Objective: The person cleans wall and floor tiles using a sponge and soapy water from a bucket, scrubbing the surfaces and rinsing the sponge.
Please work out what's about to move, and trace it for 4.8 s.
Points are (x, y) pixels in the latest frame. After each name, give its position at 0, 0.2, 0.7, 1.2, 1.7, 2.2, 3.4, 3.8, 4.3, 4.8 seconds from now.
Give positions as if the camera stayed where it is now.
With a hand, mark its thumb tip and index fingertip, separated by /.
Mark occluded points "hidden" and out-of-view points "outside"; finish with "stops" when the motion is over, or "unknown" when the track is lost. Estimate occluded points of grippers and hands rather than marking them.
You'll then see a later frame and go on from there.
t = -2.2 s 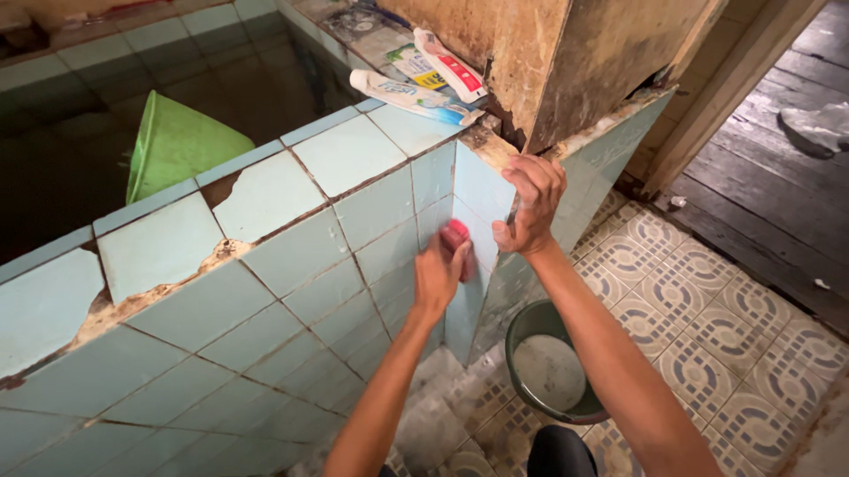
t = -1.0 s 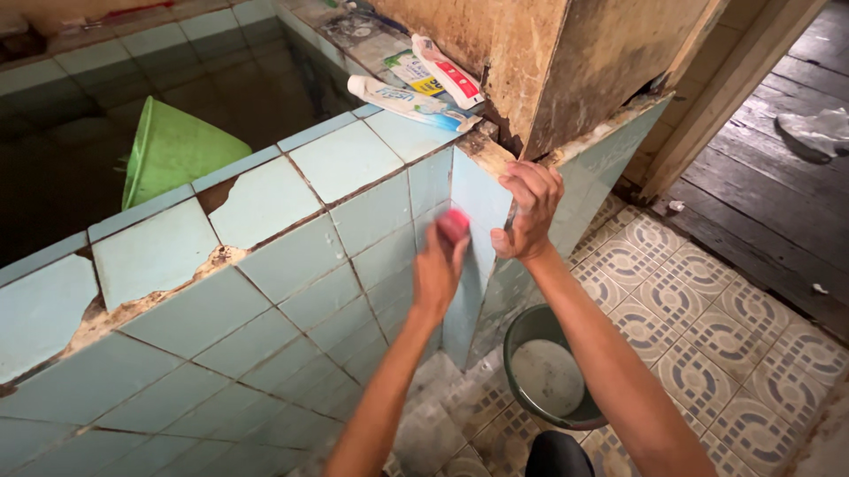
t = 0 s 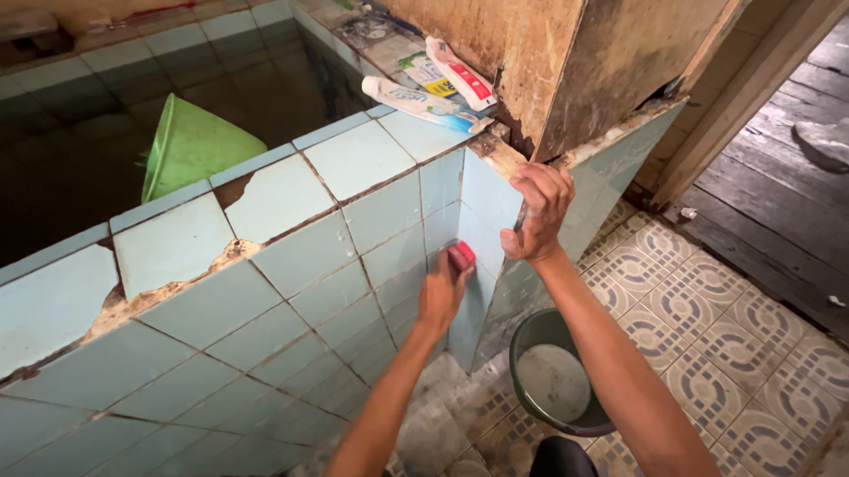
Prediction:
red scrub brush: (459, 257) (467, 201) (463, 254) (468, 223) (482, 231) (490, 220) (464, 217) (471, 181) (463, 206) (462, 243)
left hand: (471, 267)/(446, 249) (480, 215)/(450, 194) (476, 265)/(453, 249) (477, 238)/(450, 220) (491, 248)/(463, 221) (499, 237)/(470, 206) (478, 230)/(446, 211) (488, 197)/(448, 172) (477, 222)/(444, 200) (474, 254)/(443, 232)

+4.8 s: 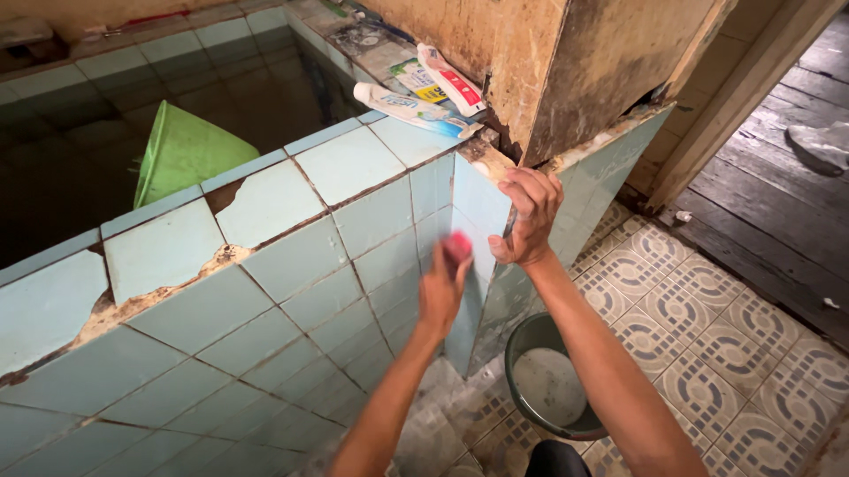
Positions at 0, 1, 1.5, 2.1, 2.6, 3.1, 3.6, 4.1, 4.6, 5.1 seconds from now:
red scrub brush: (456, 249) (456, 271) (472, 207) (475, 216) (453, 255) (466, 162) (457, 262) (464, 200) (458, 290) (569, 315)
left hand: (469, 260)/(437, 239) (469, 280)/(446, 267) (485, 224)/(451, 197) (488, 234)/(459, 211) (466, 265)/(439, 247) (480, 181)/(439, 151) (469, 270)/(446, 254) (477, 213)/(444, 189) (467, 296)/(447, 285) (573, 315)/(555, 292)
right hand: (490, 234)/(504, 184) (493, 234)/(507, 183) (492, 234)/(503, 184) (489, 235)/(501, 185) (490, 235)/(501, 185) (487, 235)/(499, 184) (491, 231)/(503, 183) (486, 236)/(498, 187) (484, 233)/(500, 186) (596, 300)/(577, 283)

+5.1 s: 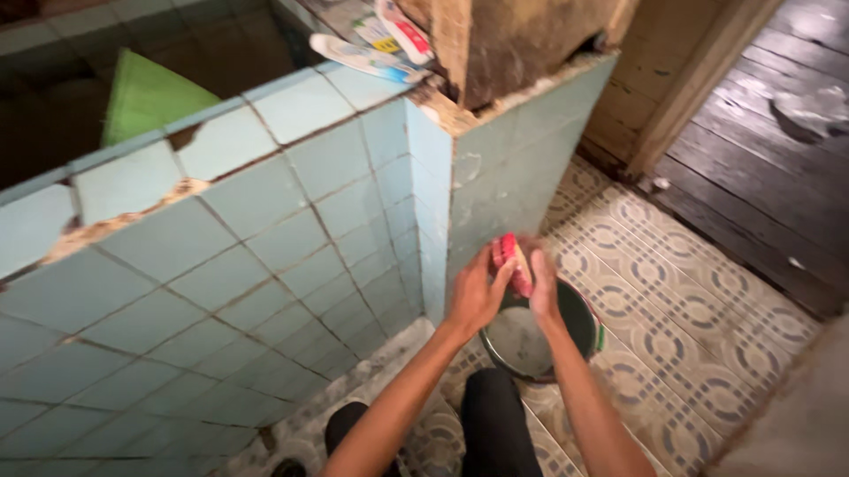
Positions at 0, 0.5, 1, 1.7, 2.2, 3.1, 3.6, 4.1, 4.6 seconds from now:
red scrub brush: (512, 264) (543, 323) (543, 333) (522, 331) (536, 303) (390, 289) (411, 256) (408, 207) (410, 213)
left hand: (511, 261)/(497, 240) (497, 307)/(481, 288) (496, 350)/(478, 303) (490, 350)/(474, 306) (503, 343)/(490, 299) (403, 289)/(382, 279) (415, 255)/(407, 265) (413, 211)/(400, 202) (413, 213)/(405, 209)
right hand: (540, 248)/(525, 234) (553, 322)/(542, 321) (542, 323)/(541, 335) (514, 321)/(515, 322) (524, 313)/(546, 301) (461, 201)/(474, 182) (421, 170)/(423, 143) stops

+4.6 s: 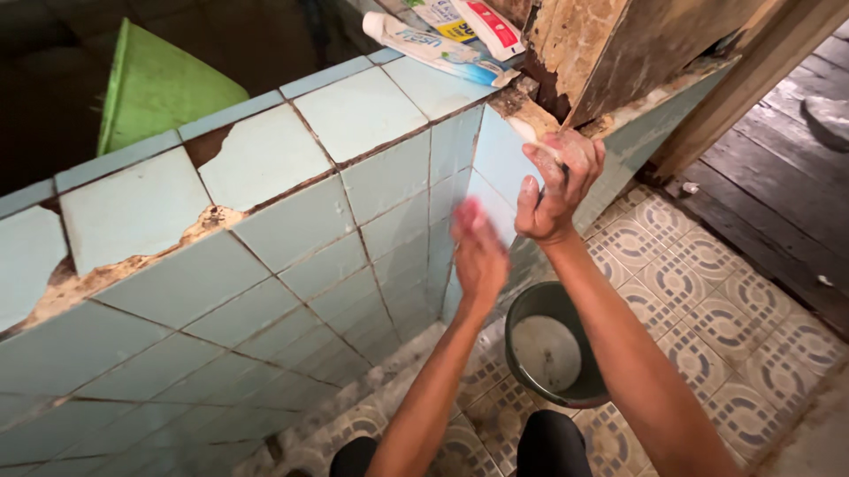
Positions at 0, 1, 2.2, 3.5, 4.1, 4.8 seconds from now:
red scrub brush: (471, 219) (480, 198) (491, 161) (517, 160) (465, 223) (535, 115)
left hand: (478, 219)/(463, 212) (483, 190)/(461, 185) (506, 172)/(473, 147) (486, 142)/(445, 84) (423, 118)/(381, 84) (418, 120)/(377, 85)
right hand: (526, 180)/(533, 147) (531, 181)/(541, 152) (541, 181)/(550, 148) (524, 207)/(532, 149) (481, 247)/(472, 217) (538, 161)/(562, 99)

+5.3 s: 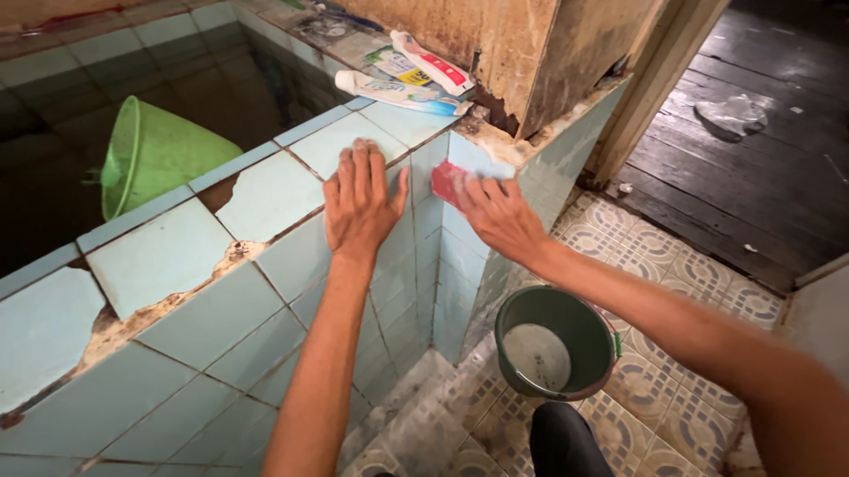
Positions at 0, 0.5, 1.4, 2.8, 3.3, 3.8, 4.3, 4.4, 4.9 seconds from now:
red scrub brush: (454, 184) (450, 185) (453, 181) (448, 268) (456, 147) (443, 292) (452, 159) (446, 197) (443, 242)
right hand: (466, 208)/(459, 174) (471, 206)/(462, 179) (479, 203)/(464, 175) (462, 288)/(452, 269) (481, 187)/(467, 144) (453, 308)/(446, 292) (473, 191)/(462, 152) (469, 221)/(454, 188) (464, 264)/(447, 234)

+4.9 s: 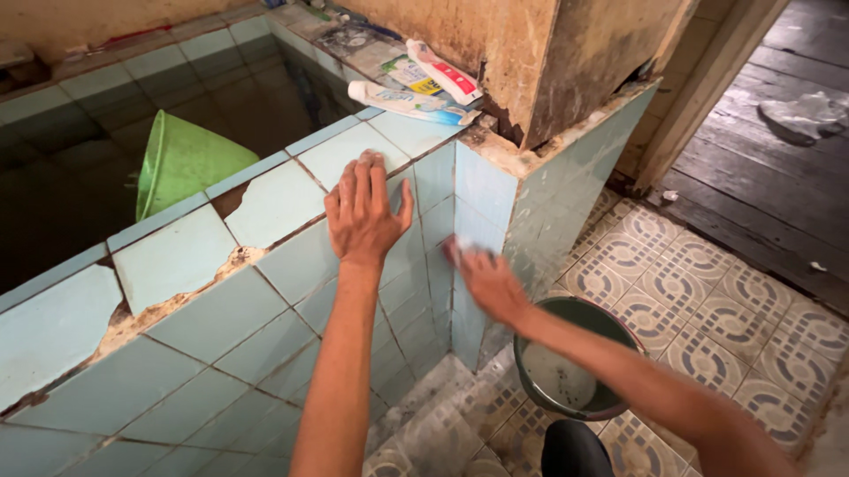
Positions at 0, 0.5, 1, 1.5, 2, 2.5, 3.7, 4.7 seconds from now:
red scrub brush: (454, 252) (454, 232) (459, 219) (457, 254) (457, 261) (459, 208) (457, 256) (455, 251)
right hand: (474, 274)/(457, 244) (477, 255)/(457, 227) (486, 242)/(466, 214) (473, 273)/(455, 248) (477, 279)/(461, 253) (479, 240)/(466, 206) (478, 274)/(461, 246) (472, 269)/(457, 245)

